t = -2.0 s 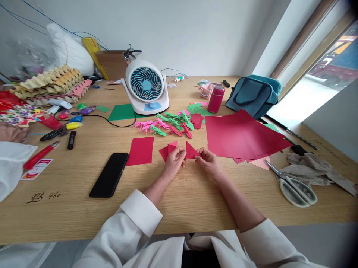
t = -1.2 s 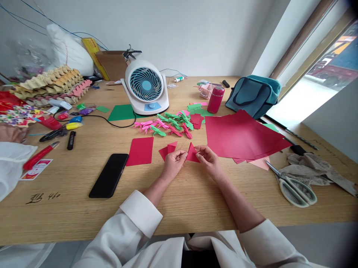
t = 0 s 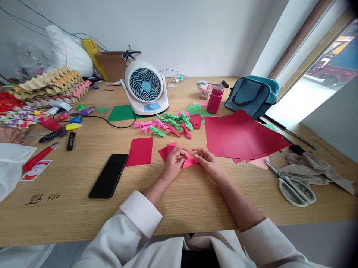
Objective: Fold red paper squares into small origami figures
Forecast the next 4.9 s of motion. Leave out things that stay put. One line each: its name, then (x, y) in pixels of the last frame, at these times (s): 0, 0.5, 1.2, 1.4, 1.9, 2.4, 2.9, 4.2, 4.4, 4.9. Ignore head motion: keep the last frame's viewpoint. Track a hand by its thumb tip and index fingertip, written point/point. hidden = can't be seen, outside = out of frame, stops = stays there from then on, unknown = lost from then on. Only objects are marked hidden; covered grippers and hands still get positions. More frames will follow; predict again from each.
small folded red paper triangle: (189, 160) (190, 154) (193, 163) (193, 164) (194, 172) (194, 174) (197, 175) (197, 174) stops
left hand: (187, 155)/(188, 158) (186, 152)/(187, 150) (186, 158)/(189, 158) (185, 160)/(190, 159) (185, 163)/(192, 166) (184, 166)/(192, 168) (185, 173)/(195, 172) (196, 172)/(193, 170) (193, 170)/(191, 169) (188, 165)/(187, 167)
right hand: (195, 154)/(192, 151) (194, 155)/(195, 149) (194, 158)/(191, 155) (194, 160)/(190, 159) (194, 165)/(194, 166) (197, 169)/(195, 169) (200, 173)/(198, 173) (197, 174)/(199, 173) (197, 172)/(200, 172) (197, 169)/(203, 171)

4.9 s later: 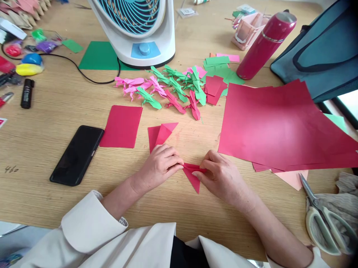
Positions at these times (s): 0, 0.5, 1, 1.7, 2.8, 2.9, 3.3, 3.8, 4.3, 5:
left hand: (184, 164)/(182, 165) (183, 164)/(181, 164) (184, 162)/(180, 164) (186, 163)/(180, 164) (173, 162)/(181, 160) (177, 170)/(187, 162) (183, 180)/(193, 169) (183, 184)/(197, 173) (185, 186)/(196, 175) (185, 186)/(195, 170)
right hand: (196, 171)/(203, 175) (195, 170)/(205, 177) (199, 167)/(204, 176) (199, 165)/(205, 173) (199, 164)/(204, 172) (199, 164)/(204, 172) (199, 164)/(204, 172) (205, 166)/(208, 171) stops

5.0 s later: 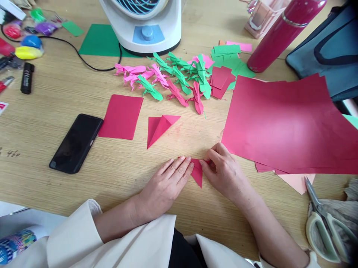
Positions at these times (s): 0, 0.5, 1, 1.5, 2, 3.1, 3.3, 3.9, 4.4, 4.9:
small folded red paper triangle: (196, 170) (195, 168) (195, 169) (194, 172) (209, 165) (207, 160) (207, 161) stops
left hand: (182, 182)/(193, 166) (189, 183)/(199, 168) (181, 178)/(184, 159) (184, 168)/(186, 153) (208, 162)/(202, 164) (212, 161)/(203, 160) (213, 162)/(205, 161) (211, 162)/(205, 162) stops
right hand: (205, 160)/(208, 167) (205, 161)/(208, 167) (205, 161)/(208, 167) (204, 162)/(208, 168) (210, 167)/(214, 155) (213, 164)/(214, 164) (212, 166)/(214, 165) (211, 168)/(213, 167) (209, 166)/(211, 165) (209, 165)/(210, 165)

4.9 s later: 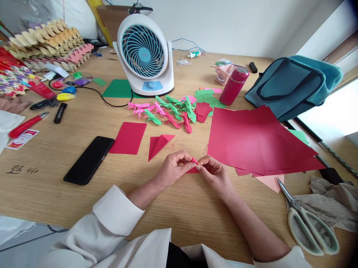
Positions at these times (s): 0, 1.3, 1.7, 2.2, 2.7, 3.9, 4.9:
small folded red paper triangle: (194, 165) (195, 168) (196, 171) (196, 171) (198, 173) (188, 177) (202, 164)
left hand: (197, 164)/(194, 165) (197, 166)/(191, 169) (198, 169)/(190, 173) (199, 169)/(190, 173) (197, 172)/(190, 174) (194, 164)/(190, 170) (190, 162)/(185, 168)
right hand: (197, 167)/(198, 168) (197, 165)/(199, 167) (198, 166)/(199, 167) (197, 167)/(199, 164) (209, 156)/(208, 160) (193, 171)/(195, 175) (206, 159)/(207, 163)

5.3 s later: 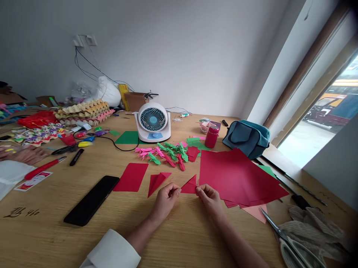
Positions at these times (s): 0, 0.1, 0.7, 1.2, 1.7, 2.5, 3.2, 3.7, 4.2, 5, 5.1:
larger folded red paper triangle: (157, 182) (157, 182) (157, 182) (157, 182) (161, 179) (176, 186) (185, 195) (184, 198) (185, 195) (179, 189) (181, 193)
left hand: (181, 189)/(179, 195) (181, 189)/(179, 194) (178, 186)/(174, 192) (163, 175)/(163, 178) (162, 182)/(160, 176) (179, 185)/(177, 186) (184, 193)/(180, 184) (185, 193)/(182, 195) (186, 195)/(183, 198) (176, 186)/(175, 186) (177, 187)/(175, 189)
right hand: (197, 188)/(198, 195) (198, 187)/(200, 195) (198, 188)/(202, 196) (202, 184)/(204, 192) (207, 182)/(208, 181) (190, 196)/(188, 191) (186, 200)/(186, 200) (185, 200)/(185, 202) (183, 203)/(185, 206) (191, 196)/(189, 202) (193, 193)/(186, 196)

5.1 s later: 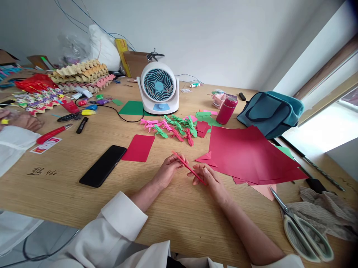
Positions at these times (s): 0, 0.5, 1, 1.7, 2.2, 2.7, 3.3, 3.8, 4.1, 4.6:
larger folded red paper triangle: (189, 167) (193, 170) (196, 165) (197, 171) (196, 172) (192, 174) (192, 177) (197, 176) (195, 177) (197, 170)
left hand: (185, 162)/(184, 163) (187, 161)/(191, 158) (192, 167)/(190, 168) (192, 172)/(191, 174) (189, 171)/(189, 174) (191, 169)/(189, 172) (191, 168)/(189, 171) (191, 173)/(191, 176) (191, 172)/(191, 174) (192, 168)/(190, 172)
right hand: (203, 169)/(194, 170) (197, 172)/(198, 159) (197, 171)/(202, 165) (196, 172)/(196, 170) (195, 174)/(195, 170) (196, 174)/(193, 169) (200, 173)/(194, 172) (196, 173)/(196, 173) (198, 172)/(195, 170) (195, 174)/(195, 169)

